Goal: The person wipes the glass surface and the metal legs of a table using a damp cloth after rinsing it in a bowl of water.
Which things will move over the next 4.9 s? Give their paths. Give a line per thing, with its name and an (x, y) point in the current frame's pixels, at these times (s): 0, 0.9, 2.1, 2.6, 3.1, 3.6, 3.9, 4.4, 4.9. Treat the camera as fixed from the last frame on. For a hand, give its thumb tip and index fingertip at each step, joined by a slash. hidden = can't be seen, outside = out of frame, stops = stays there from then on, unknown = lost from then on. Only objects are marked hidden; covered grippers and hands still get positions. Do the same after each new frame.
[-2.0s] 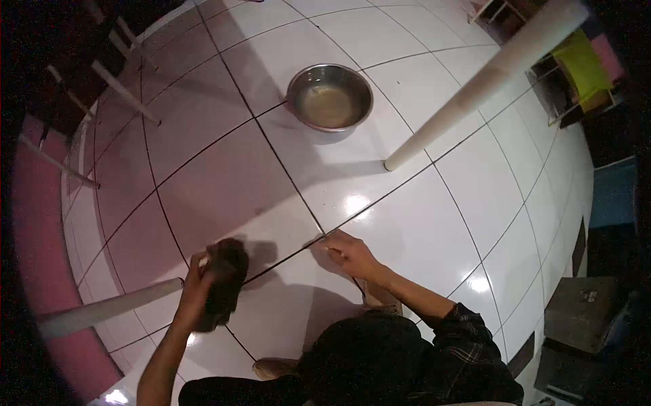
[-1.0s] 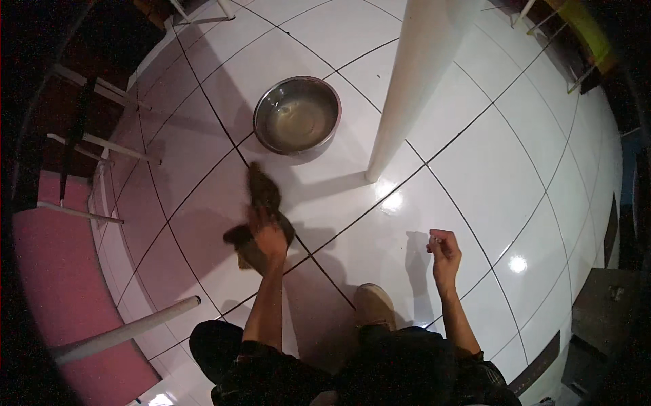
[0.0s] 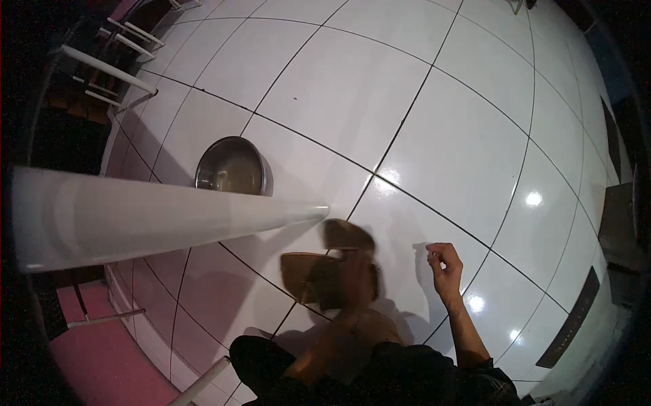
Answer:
olive brown cloth: (328, 274) (360, 230) outside outside outside outside outside outside outside
steel bowl: (231, 171) (231, 171) (227, 207) (226, 278) (228, 334) (220, 347) stops
left hand: (366, 265)/(364, 249) (387, 233)/(393, 214) outside outside outside (255, 405)/(261, 398) (230, 400)/(223, 390) outside outside
right hand: (433, 254)/(430, 248) (455, 244)/(454, 239) (272, 184)/(277, 189) (278, 250)/(284, 255) (277, 300)/(283, 300) (282, 318)/(285, 315) (269, 313)/(264, 311) (261, 271)/(248, 268) (225, 290)/(224, 286)

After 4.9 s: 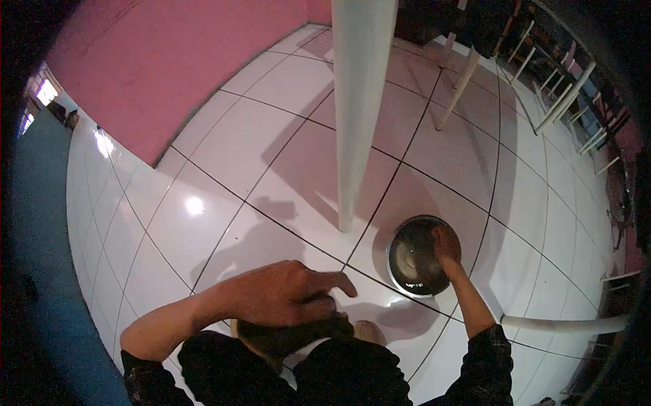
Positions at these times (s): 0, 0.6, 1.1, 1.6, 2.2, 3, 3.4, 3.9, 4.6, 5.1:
olive brown cloth: (290, 336) (337, 333) (295, 288) (289, 187) (330, 136) (352, 144) (355, 146) (363, 150) (355, 144) (350, 153)
left hand: (334, 304)/(345, 292) (398, 339)/(421, 327) (359, 286)/(383, 267) (325, 153)/(333, 134) (359, 43)/(375, 17) (390, 42)/(403, 38) (390, 43)/(407, 38) (398, 55)/(414, 50) (388, 47)/(405, 38) (372, 56)/(392, 58)
right hand: (435, 232)/(434, 228) (434, 244)/(440, 233) (428, 254)/(429, 248) (435, 243)/(434, 239) (487, 162)/(492, 148) unknown

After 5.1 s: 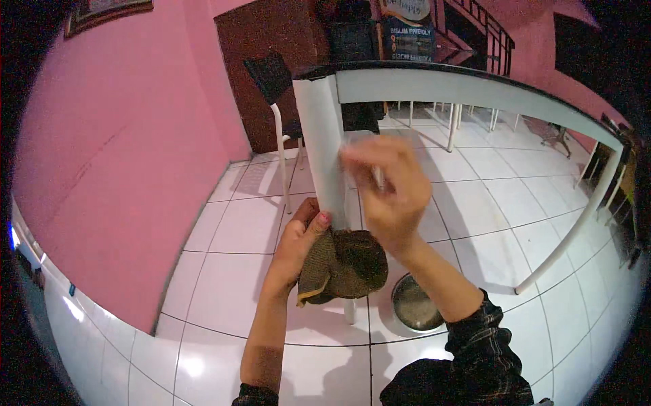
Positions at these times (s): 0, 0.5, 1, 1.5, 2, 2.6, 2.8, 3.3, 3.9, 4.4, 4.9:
olive brown cloth: (342, 267) (334, 275) (327, 276) (327, 278) (322, 280) (332, 276) (327, 277) (329, 277) (336, 299) (343, 297) (338, 302)
small white sponge: (344, 150) (342, 174) (333, 168) (323, 161) (323, 166) (322, 173) (343, 232) (327, 196) hidden hidden hidden
left hand: (330, 211)/(335, 199) (317, 215)/(314, 203) (299, 214)/(304, 215) (292, 213)/(297, 215) (291, 215)/(300, 215) (301, 214)/(311, 211) (305, 210)/(310, 209) (306, 210)/(317, 206) (358, 269)/(360, 250) (364, 265)/(366, 246) (362, 267)/(367, 247)
right hand: (354, 170)/(351, 156) (348, 183)/(349, 172) (329, 120)/(324, 117) (332, 186)/(335, 175) (342, 240)/(343, 230) (334, 213)/(340, 198) (343, 239)/(349, 232) (344, 230)/(337, 219) (364, 239)/(348, 223) (361, 220)/(338, 207) (339, 154)/(324, 141)

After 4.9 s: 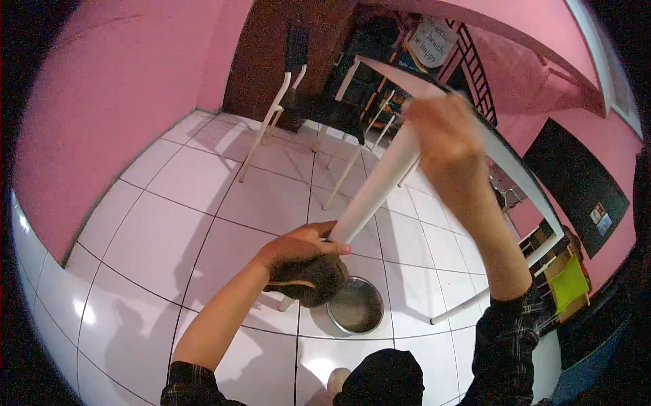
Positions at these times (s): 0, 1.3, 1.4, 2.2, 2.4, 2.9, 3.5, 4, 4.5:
olive brown cloth: (312, 280) (296, 288) (297, 288) (295, 290) (291, 293) (297, 291) (293, 290) (298, 289) (285, 292)
small white sponge: hidden (372, 210) (359, 227) (333, 247) (326, 252) (312, 262) (318, 250) (317, 263) (322, 250)
left hand: (355, 250)/(351, 235) (326, 267)/(326, 252) (326, 268)/(325, 252) (319, 270)/(309, 256) (311, 270)/(299, 258) (316, 269)/(306, 246) (308, 271)/(300, 249) (312, 273)/(305, 250) (304, 267)/(292, 248)
right hand: (413, 146)/(411, 131) (361, 246)/(358, 238) (357, 250)/(353, 242) (349, 232)/(352, 221) (338, 250)/(340, 240) (309, 282)/(318, 273) (315, 276)/(323, 263) (310, 282)/(319, 269) (317, 274)/(327, 263)

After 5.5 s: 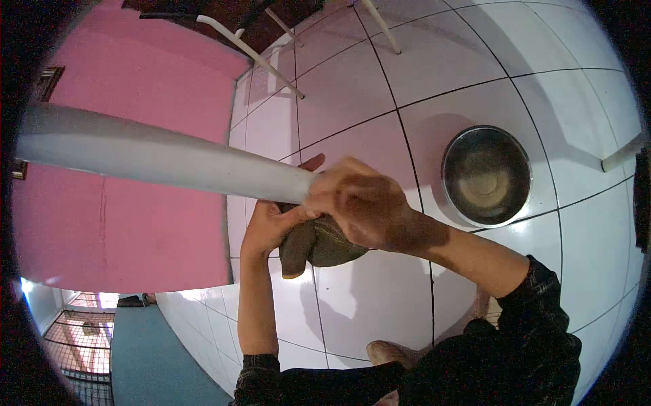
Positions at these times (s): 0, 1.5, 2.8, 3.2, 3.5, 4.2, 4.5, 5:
olive brown cloth: (316, 244) (321, 243) (307, 253) (328, 249) (327, 241) (331, 241) (327, 240) (322, 244)
small white sponge: (307, 187) (317, 198) hidden hidden hidden hidden hidden hidden
left hand: (320, 211)/(311, 178) (322, 208)/(320, 172) (318, 204)/(308, 176) (327, 207)/(314, 184) (325, 207)/(319, 177) (327, 205)/(317, 184) (323, 208)/(315, 192) (302, 217)/(291, 206)
right hand: (326, 219)/(314, 206) (327, 208)/(321, 195) (303, 231)/(284, 206) (264, 212)/(229, 169) (294, 208)/(264, 185) (273, 161)/(251, 150) (275, 167)/(261, 155) (345, 200)/(342, 195)

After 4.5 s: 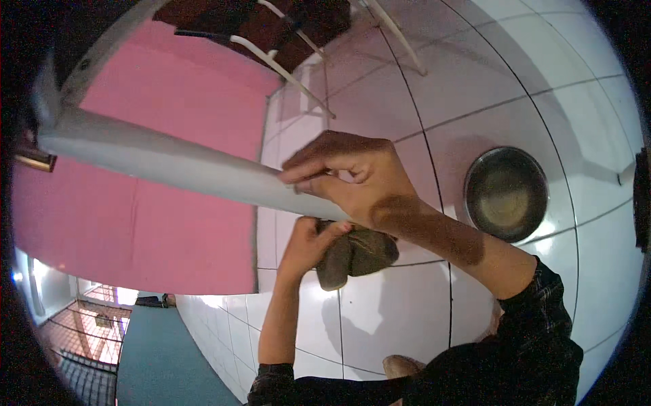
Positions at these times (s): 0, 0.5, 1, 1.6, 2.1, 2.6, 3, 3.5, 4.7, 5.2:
olive brown cloth: (354, 254) (349, 258) (357, 261) (356, 263) (343, 274) (342, 274) (338, 273) (329, 279) (321, 277) (323, 277)
left hand: (352, 224)/(345, 210) (332, 232)/(322, 222) (327, 236)/(314, 225) (311, 240)/(294, 227) (295, 243)/(273, 238) (294, 243)/(271, 232) (288, 240)/(266, 230) (272, 246)/(253, 239) (267, 242)/(249, 238) (268, 241)/(248, 238)
right hand: (311, 187)/(298, 176) (372, 218)/(369, 213) (403, 226)/(401, 222) (422, 231)/(422, 228) (410, 240)/(412, 238) (418, 236)/(420, 233) (409, 237)/(412, 234) (414, 237)/(416, 233) (423, 232)/(427, 233) (429, 228)/(429, 229)

